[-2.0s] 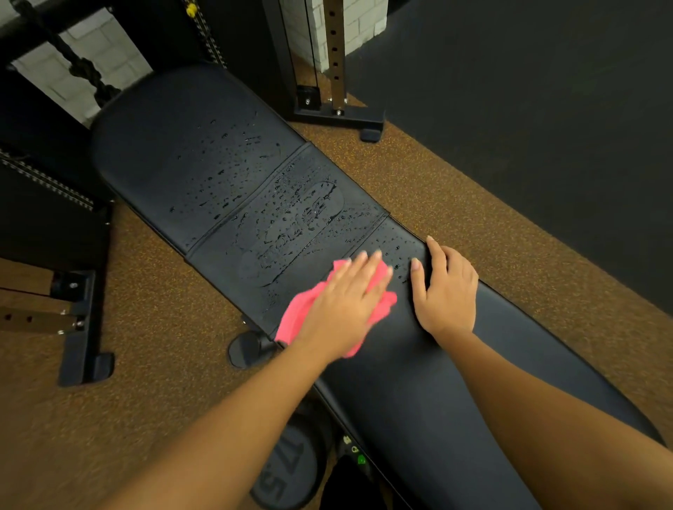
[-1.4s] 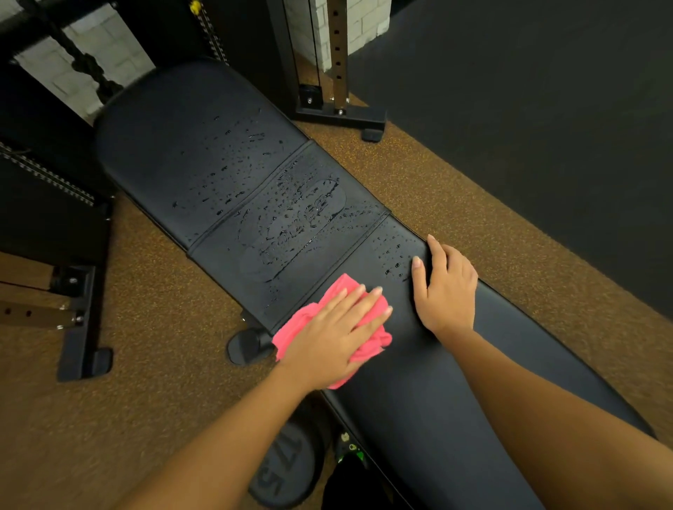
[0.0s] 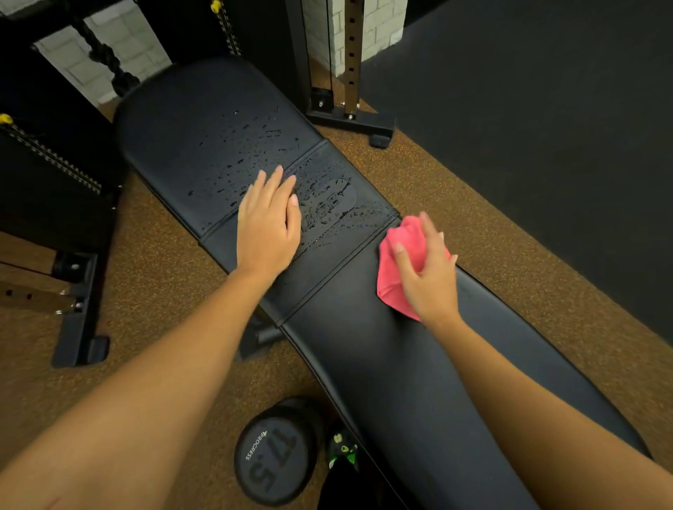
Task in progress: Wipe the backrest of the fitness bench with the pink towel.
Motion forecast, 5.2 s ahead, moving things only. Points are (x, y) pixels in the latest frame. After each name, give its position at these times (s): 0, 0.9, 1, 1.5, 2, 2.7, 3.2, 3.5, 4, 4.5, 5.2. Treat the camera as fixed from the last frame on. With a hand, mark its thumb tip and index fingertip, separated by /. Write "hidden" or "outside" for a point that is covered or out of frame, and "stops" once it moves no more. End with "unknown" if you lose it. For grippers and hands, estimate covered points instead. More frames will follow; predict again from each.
pink towel: (410, 267) (421, 262) (417, 273) (426, 273) (440, 277) (453, 261) (441, 230) (317, 213) (296, 210) (309, 220) (303, 258)
left hand: (290, 195)/(289, 175) (308, 213)/(304, 184) (309, 214)/(305, 184) (308, 213)/(305, 184) (306, 213)/(304, 183) (304, 208)/(305, 183) (248, 184)/(241, 154) (194, 177)/(185, 154) (207, 176)/(197, 149) stops
right hand: (399, 241)/(424, 209) (402, 236)/(423, 217) (388, 260)/(410, 234) (402, 257)/(422, 230) (416, 257)/(432, 225) (439, 237)/(451, 228) (429, 210)/(459, 192) (303, 218)/(313, 179) (260, 212)/(269, 174) (281, 213)/(291, 179) (275, 267)/(276, 228)

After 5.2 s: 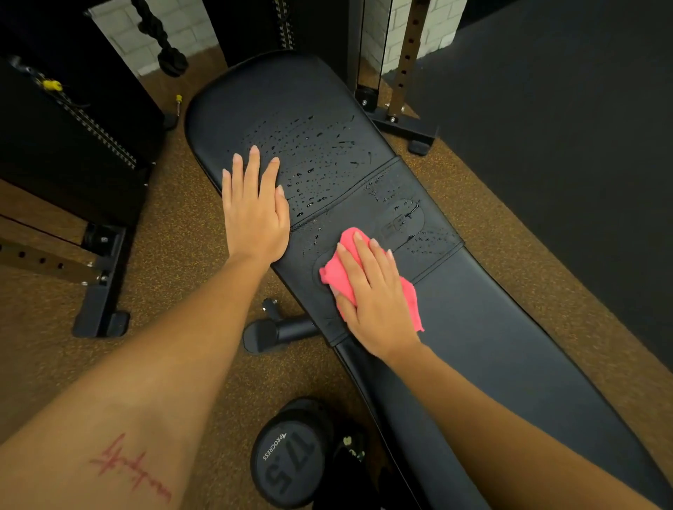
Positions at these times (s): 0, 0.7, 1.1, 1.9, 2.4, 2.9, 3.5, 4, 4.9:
pink towel: (366, 280) (391, 293) (362, 303) (348, 261) (328, 256) (318, 272) (310, 265) (380, 256) (401, 254)
left hand: (274, 186)/(269, 158) (277, 185)/(269, 157) (278, 187)/(269, 158) (276, 183)/(270, 158) (271, 184)/(269, 155) (272, 185)/(269, 152) (262, 173)/(271, 158) (266, 187)/(273, 169) (425, 267)/(425, 232)
right hand: (336, 286)/(341, 245) (364, 292)/(372, 252) (335, 309)/(336, 267) (320, 259)/(322, 218) (299, 260)/(299, 218) (289, 286)/(282, 240) (286, 281)/(276, 240) (385, 216)/(365, 236) (494, 248)/(489, 236)

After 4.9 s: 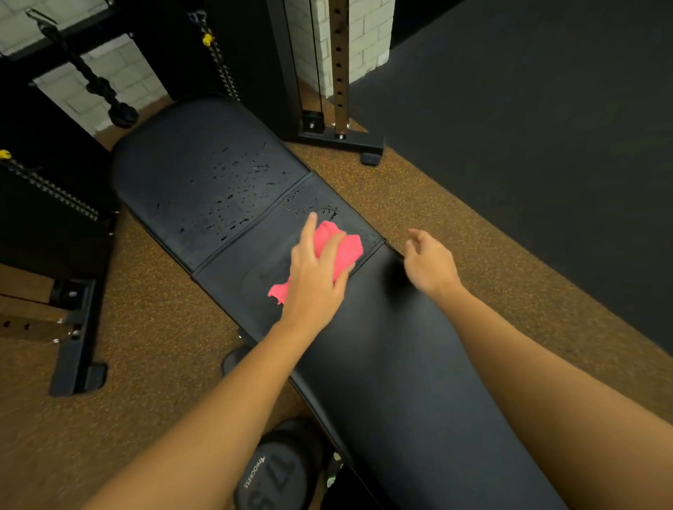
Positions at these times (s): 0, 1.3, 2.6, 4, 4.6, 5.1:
pink towel: (322, 259) (354, 250) (315, 236) (282, 213) (310, 271) (265, 259)
left hand: (346, 267)/(341, 236) (382, 254)/(387, 248) (340, 245)/(347, 227) (312, 218)/(314, 205) (335, 262)/(338, 247) (231, 218)/(255, 195)
right hand: (408, 240)/(408, 230) (399, 253)/(396, 262) (394, 257)/(399, 250) (390, 257)/(398, 249) (387, 252)/(399, 238) (241, 222)/(253, 210)

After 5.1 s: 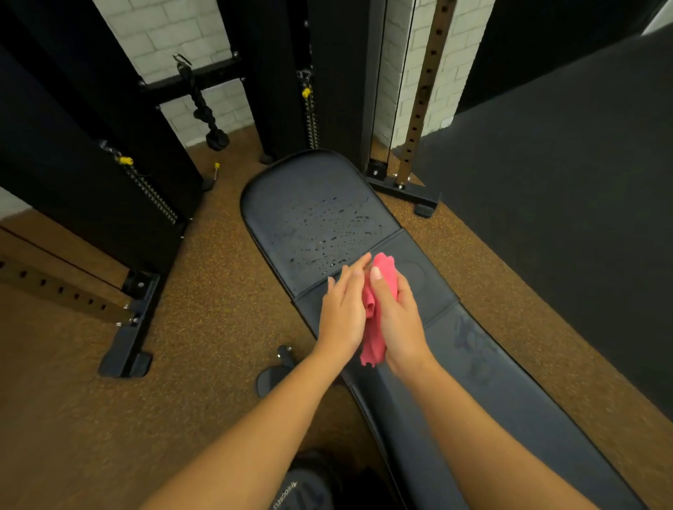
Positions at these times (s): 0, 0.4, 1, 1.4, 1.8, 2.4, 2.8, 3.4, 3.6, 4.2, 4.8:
pink towel: (377, 303) (305, 269) (299, 259) (302, 285) (310, 287) (312, 278) (320, 275) (325, 266) (347, 237) (357, 222) (359, 221)
left hand: (360, 266)/(376, 249) (218, 245)/(216, 235) (231, 256)/(230, 254) (235, 253)/(238, 255) (239, 257)/(241, 258) (238, 209)/(241, 215) (243, 192)/(238, 195) stops
right hand: (368, 270)/(370, 259) (293, 263)/(306, 233) (276, 261)/(282, 231) (281, 287)/(282, 263) (293, 292)/(292, 265) (301, 274)/(303, 249) (303, 274)/(312, 246) (312, 258)/(321, 232) (335, 225)/(351, 207) (348, 208)/(366, 193) (349, 207)/(368, 192)

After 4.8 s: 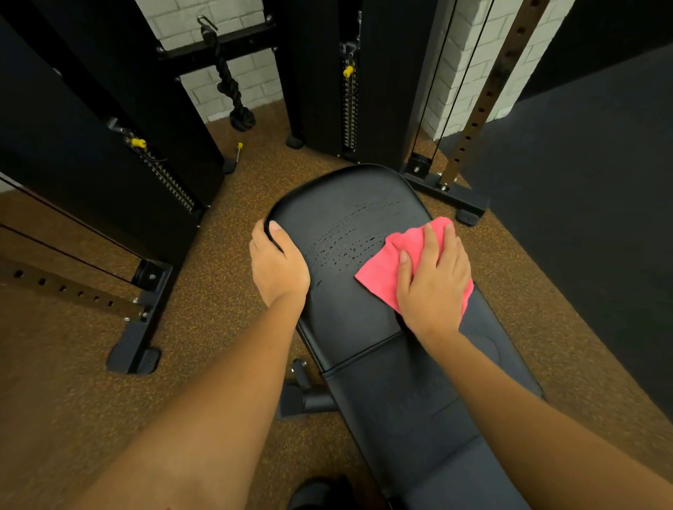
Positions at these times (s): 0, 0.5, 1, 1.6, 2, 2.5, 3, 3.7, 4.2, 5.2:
pink towel: (416, 269) (402, 242) (389, 221) (402, 242) (410, 266) (364, 290) (324, 286) (320, 253) (324, 203) (318, 282)
left hand: (270, 225)/(261, 218) (269, 225)/(259, 218) (268, 225)/(259, 218) (269, 219)/(259, 218) (351, 258)/(338, 237) (389, 253)/(360, 241) (359, 277)/(342, 240) (360, 255)/(358, 233) (365, 196)/(357, 181) (350, 288)/(341, 259)
right hand: (407, 251)/(431, 230) (392, 226)/(413, 203) (376, 207)/(395, 181) (392, 225)/(416, 201) (403, 245)/(444, 234) (397, 274)/(352, 280) (399, 271)/(413, 237) stops

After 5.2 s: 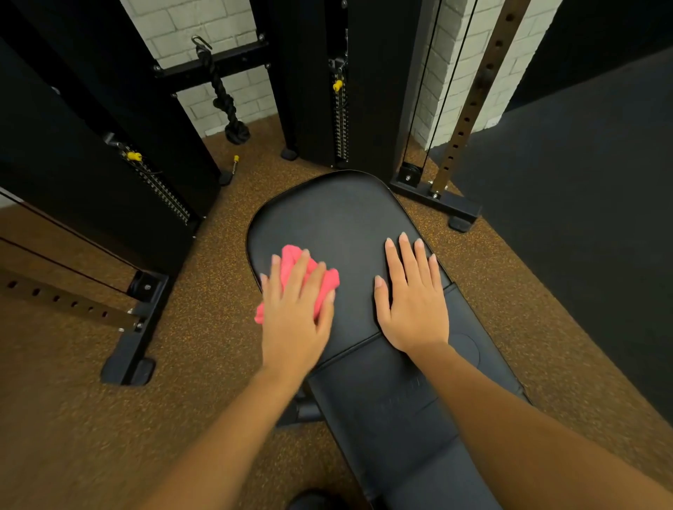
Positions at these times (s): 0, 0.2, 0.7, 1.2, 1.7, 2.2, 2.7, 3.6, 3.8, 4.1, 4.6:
pink towel: (299, 284) (328, 316) (339, 291) (366, 290) (418, 255) (410, 315) (356, 437) outside outside outside outside
left hand: (329, 289)/(322, 262) (369, 322)/(367, 295) (363, 284)/(363, 270) (226, 276)/(237, 253) (187, 338)/(207, 314) (195, 384)/(227, 358) (239, 416)/(251, 399) outside outside outside outside
right hand: (381, 277)/(392, 242) (382, 276)/(393, 242) (346, 290)/(350, 254) (349, 307)/(338, 272) (408, 262)/(413, 233) (398, 324)/(395, 286) (347, 413)/(366, 384) outside outside outside outside

